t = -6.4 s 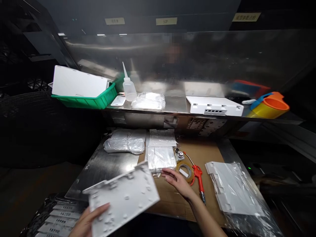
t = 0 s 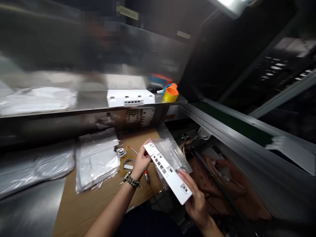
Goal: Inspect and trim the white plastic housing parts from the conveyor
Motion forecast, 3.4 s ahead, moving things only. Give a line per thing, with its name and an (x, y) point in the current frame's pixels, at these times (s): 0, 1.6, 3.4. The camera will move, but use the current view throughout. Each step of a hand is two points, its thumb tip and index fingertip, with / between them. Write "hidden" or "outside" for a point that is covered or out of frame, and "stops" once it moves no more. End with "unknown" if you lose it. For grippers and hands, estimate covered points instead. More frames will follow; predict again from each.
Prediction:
white plastic housing: (168, 171) (164, 157) (170, 156)
white plastic housing: (294, 151) (294, 151) (116, 162)
left hand: (154, 154)/(154, 144) (166, 174)/(170, 164) (87, 179)/(68, 157)
right hand: (184, 194)/(181, 177) (178, 162)/(179, 161) (155, 156)/(151, 149)

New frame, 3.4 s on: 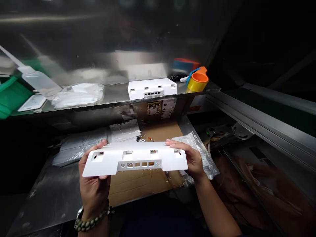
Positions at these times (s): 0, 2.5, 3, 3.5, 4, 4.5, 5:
white plastic housing: (134, 158) hidden (91, 182) (88, 180) (97, 175) (103, 175) (96, 180)
small white wipe: hidden (118, 160) (127, 150) (101, 178) (87, 199) (122, 173) (147, 155)
right hand: (175, 155)/(172, 147) (124, 158)/(120, 158) (128, 153)/(125, 153) (106, 178)/(101, 179) (94, 197)/(88, 198) (120, 181)/(117, 176) (146, 155)/(147, 149)

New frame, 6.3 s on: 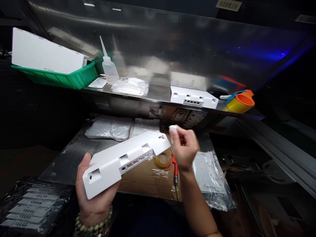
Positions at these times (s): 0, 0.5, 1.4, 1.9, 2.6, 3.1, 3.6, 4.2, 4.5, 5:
white plastic housing: (126, 161) (122, 159) (132, 155) (135, 158) (145, 151) (128, 148) (128, 149) (125, 149) (123, 153) (126, 164)
small white wipe: (173, 130) (192, 137) (178, 158) (178, 156) (183, 151) (152, 158) (120, 178) (172, 146) (165, 152) (170, 135)
left hand: (90, 156)/(104, 150) (80, 152)/(107, 149) (71, 170)/(98, 151) (118, 160)/(119, 154) (85, 158)/(110, 143) (115, 148)/(114, 139) (118, 147)/(105, 135) (100, 152)/(105, 139) (95, 157)/(100, 139) (97, 167)/(95, 148)
right hand: (174, 132)/(174, 128) (195, 134)/(195, 132) (180, 148)/(173, 153) (182, 151)/(177, 151) (185, 145)/(177, 148) (150, 159)/(147, 154) (124, 181)/(119, 179) (172, 148)/(171, 146) (167, 155)/(164, 152) (175, 137)/(172, 135)

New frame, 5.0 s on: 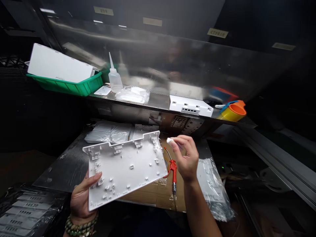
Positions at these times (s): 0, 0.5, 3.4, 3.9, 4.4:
red air blow gun: (173, 166) (173, 166) (132, 212) (142, 202) (176, 165)
white plastic housing: (126, 169) (133, 176) hidden hidden (84, 190)
left hand: (99, 171)/(97, 152) (107, 179)/(111, 159) unknown
right hand: (173, 143)/(171, 141) (172, 141)/(170, 139) (137, 230)/(139, 221) (143, 221)/(149, 210) (175, 162)/(178, 162)

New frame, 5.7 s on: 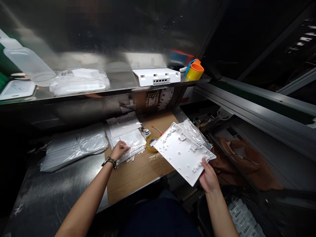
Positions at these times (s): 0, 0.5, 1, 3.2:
white plastic housing: (184, 153) (178, 156) (177, 159) hidden
left hand: (129, 145)/(127, 145) (133, 150)/(131, 146) (130, 147)/(128, 145) (133, 153)/(132, 149)
right hand: (202, 158)/(198, 153) (194, 159)/(190, 156) (193, 163)/(190, 160) unknown

